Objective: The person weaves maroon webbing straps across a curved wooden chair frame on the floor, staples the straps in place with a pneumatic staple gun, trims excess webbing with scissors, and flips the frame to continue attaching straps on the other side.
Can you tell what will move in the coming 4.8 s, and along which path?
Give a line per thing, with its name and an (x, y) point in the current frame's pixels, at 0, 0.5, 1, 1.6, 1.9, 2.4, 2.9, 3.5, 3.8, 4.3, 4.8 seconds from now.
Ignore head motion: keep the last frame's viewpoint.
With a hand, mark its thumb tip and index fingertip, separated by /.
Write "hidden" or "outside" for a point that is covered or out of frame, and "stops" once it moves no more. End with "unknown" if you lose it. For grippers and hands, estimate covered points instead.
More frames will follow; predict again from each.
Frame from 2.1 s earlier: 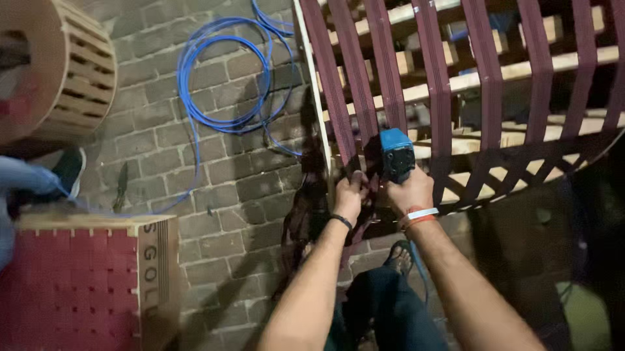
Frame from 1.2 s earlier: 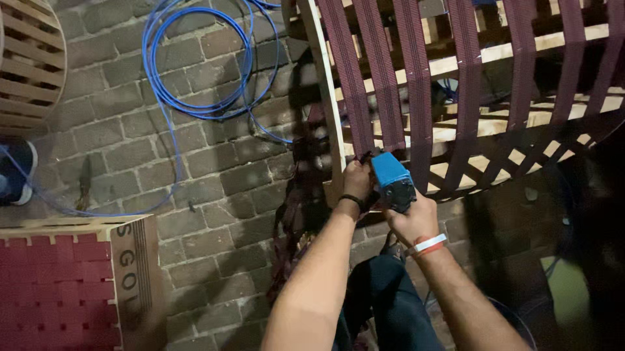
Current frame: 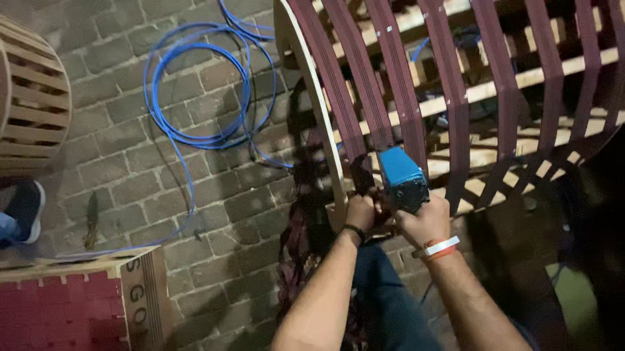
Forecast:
blue pneumatic staple gun: (402, 180) (412, 165) (401, 186) (376, 200) (418, 121) (420, 91) (411, 94) (375, 112) (366, 112) (389, 5) (366, 21)
curved wooden chair frame with maroon straps: (454, 102) (454, 102) (452, 103) (444, 111) (449, 100) (446, 92) (441, 88) (438, 92) (440, 92) (444, 83) (437, 84)
long maroon webbing strap: (359, 175) (363, 185) (355, 153) stops
left hand: (375, 187)/(379, 197) (378, 204)/(380, 210) (337, 110)/(336, 69) (338, 82)/(341, 48) (347, 72)/(356, 46) (377, 58)/(375, 58) (383, 59)/(378, 59) (329, 49)/(325, 25) (332, 55)/(330, 31) (336, 50)/(332, 19) (360, 93)/(321, 77)
right hand: (395, 207)/(402, 195) (398, 186)/(405, 183) (397, 212)/(401, 199) (374, 227)/(378, 212) (396, 145)/(404, 135) (398, 116)/(406, 125) (393, 118)/(404, 127) (364, 134)/(377, 135) (358, 136)/(372, 136) (379, 33)/(388, 41) (361, 49)/(373, 58)

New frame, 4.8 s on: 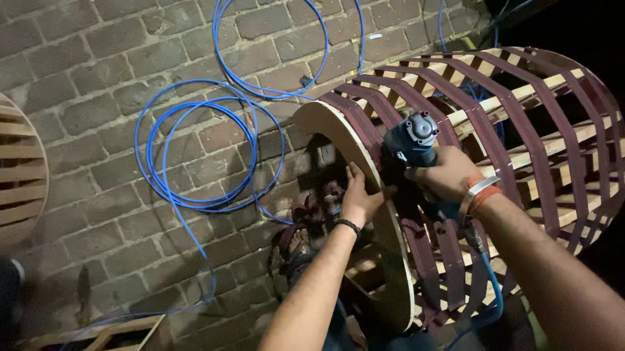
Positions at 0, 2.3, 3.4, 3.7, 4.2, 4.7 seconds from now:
blue pneumatic staple gun: (414, 146) (506, 336) outside outside hidden hidden
curved wooden chair frame with maroon straps: (464, 180) hidden (531, 179) (528, 168) (517, 161) (487, 175)
right hand: (411, 174)/(421, 180) outside/(498, 339) outside outside (529, 237)/(532, 191) (520, 208)/(528, 179)

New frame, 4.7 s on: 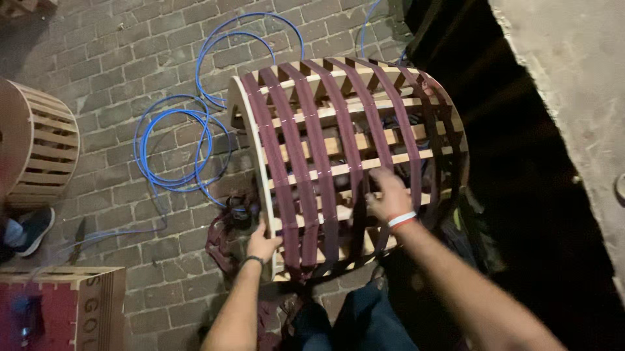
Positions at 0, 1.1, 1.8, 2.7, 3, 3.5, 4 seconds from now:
curved wooden chair frame with maroon straps: (350, 166) (346, 181) (356, 224) (371, 303) (369, 315) (373, 313) (379, 343)
left hand: (280, 239)/(261, 213) (256, 264)/(252, 250) (257, 292)/(259, 283) outside outside outside outside
right hand: (365, 193)/(371, 166) (371, 202)/(385, 179) (368, 232)/(385, 208) outside outside/(396, 340) outside outside

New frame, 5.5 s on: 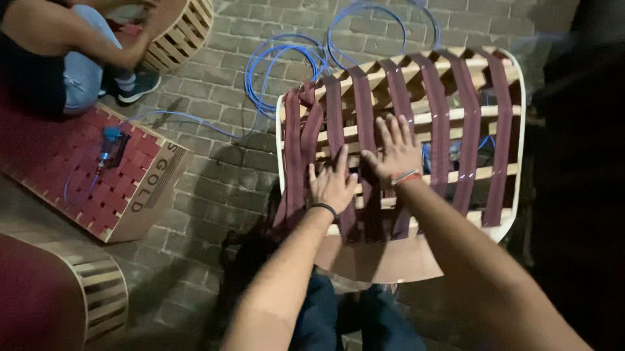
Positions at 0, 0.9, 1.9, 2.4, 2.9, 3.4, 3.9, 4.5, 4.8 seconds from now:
curved wooden chair frame with maroon straps: (402, 161) (406, 165) (387, 177) (387, 177) (387, 177) (394, 167) (392, 168) (388, 196) (394, 196)
long maroon webbing strap: (309, 141) (309, 141) (300, 172) (317, 185) (330, 215) (321, 178) (324, 215) (331, 246) (327, 244)
left hand: (356, 177)/(343, 144) (358, 200)/(349, 164) (309, 226)/(316, 224) (302, 164)/(319, 173) (323, 139)/(337, 139) (324, 169)/(332, 179) (332, 232)/(340, 248) (343, 271)/(342, 289) (339, 270)/(341, 287)
right hand: (363, 153)/(381, 118) (370, 165)/(390, 131) (299, 173)/(295, 184) (315, 202)/(318, 227) (327, 246)/(327, 266) (332, 178)/(335, 133) (323, 158)/(335, 124) (332, 170)/(341, 129) (490, 265)/(515, 254)

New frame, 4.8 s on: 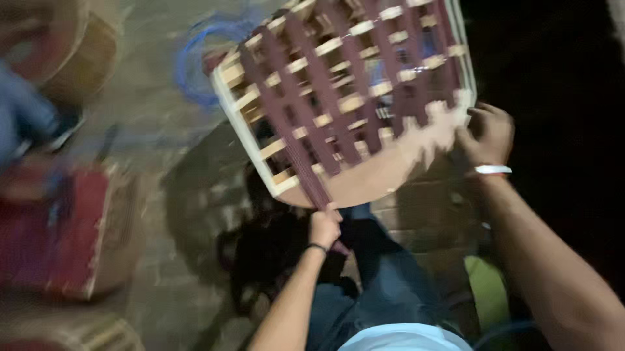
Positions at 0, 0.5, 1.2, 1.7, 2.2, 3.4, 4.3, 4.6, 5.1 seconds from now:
blue pneumatic staple gun: hidden outside (388, 186) (351, 179) (344, 184) (352, 130) (337, 167) (331, 169) (299, 96)
curved wooden chair frame with maroon straps: (347, 98) (347, 98) (347, 98) (347, 98) (347, 98) (351, 65) (349, 92) (353, 92) (347, 84)
long maroon webbing strap: (312, 185) (320, 193) (327, 182) (323, 165) (323, 163) (288, 134) stops
left hand: (333, 204)/(341, 218) (325, 207)/(330, 228) (346, 192)/(345, 212) (358, 200)/(357, 194) (362, 196)/(355, 196) (293, 129)/(286, 133) (294, 126)/(288, 127) (290, 128)/(290, 114) (296, 126)/(296, 111)
right hand: (456, 128)/(472, 107) outside (403, 210)/(409, 202) (367, 196)/(370, 193) (364, 195)/(374, 191) (363, 164)/(364, 154) (353, 199)/(358, 190) (348, 199)/(359, 193) (326, 129)/(335, 130)

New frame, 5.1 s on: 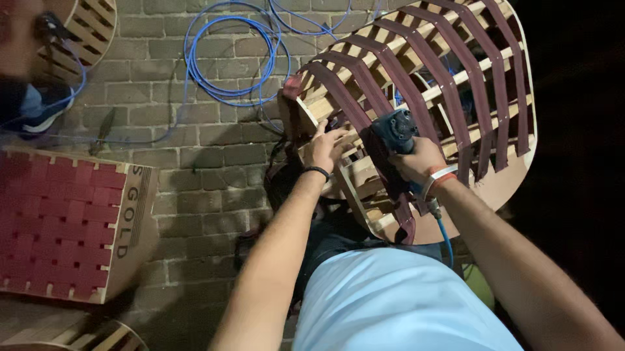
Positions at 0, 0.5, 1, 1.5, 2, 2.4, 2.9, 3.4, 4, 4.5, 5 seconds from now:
blue pneumatic staple gun: (396, 138) (386, 112) (354, 71) (345, 80) (423, 95) (420, 93) (408, 98) (408, 98) (408, 98) (408, 98) (403, 93)
long maroon webbing strap: (391, 185) (391, 185) (391, 185) (391, 185) (284, 83) (285, 78) (313, 90) (349, 149) (366, 224) stops
left hand: (343, 143)/(345, 129) (332, 139)/(332, 115) (327, 149)/(330, 131) (323, 145)/(328, 129) (294, 104)/(282, 101) (290, 94)/(277, 87) (303, 93)/(310, 99) (337, 162)/(348, 171) (369, 226)/(380, 238) (369, 223)/(373, 232) (370, 221)/(363, 217)
right hand: (390, 158)/(397, 159) (382, 134)/(385, 120) (355, 89)/(369, 87) (347, 96)/(355, 92) (418, 127)/(418, 86) (390, 154)/(390, 109) (341, 156)/(335, 120) (329, 140)/(323, 109) (327, 129)/(319, 100) (333, 130)/(332, 97) (397, 99)/(395, 75)

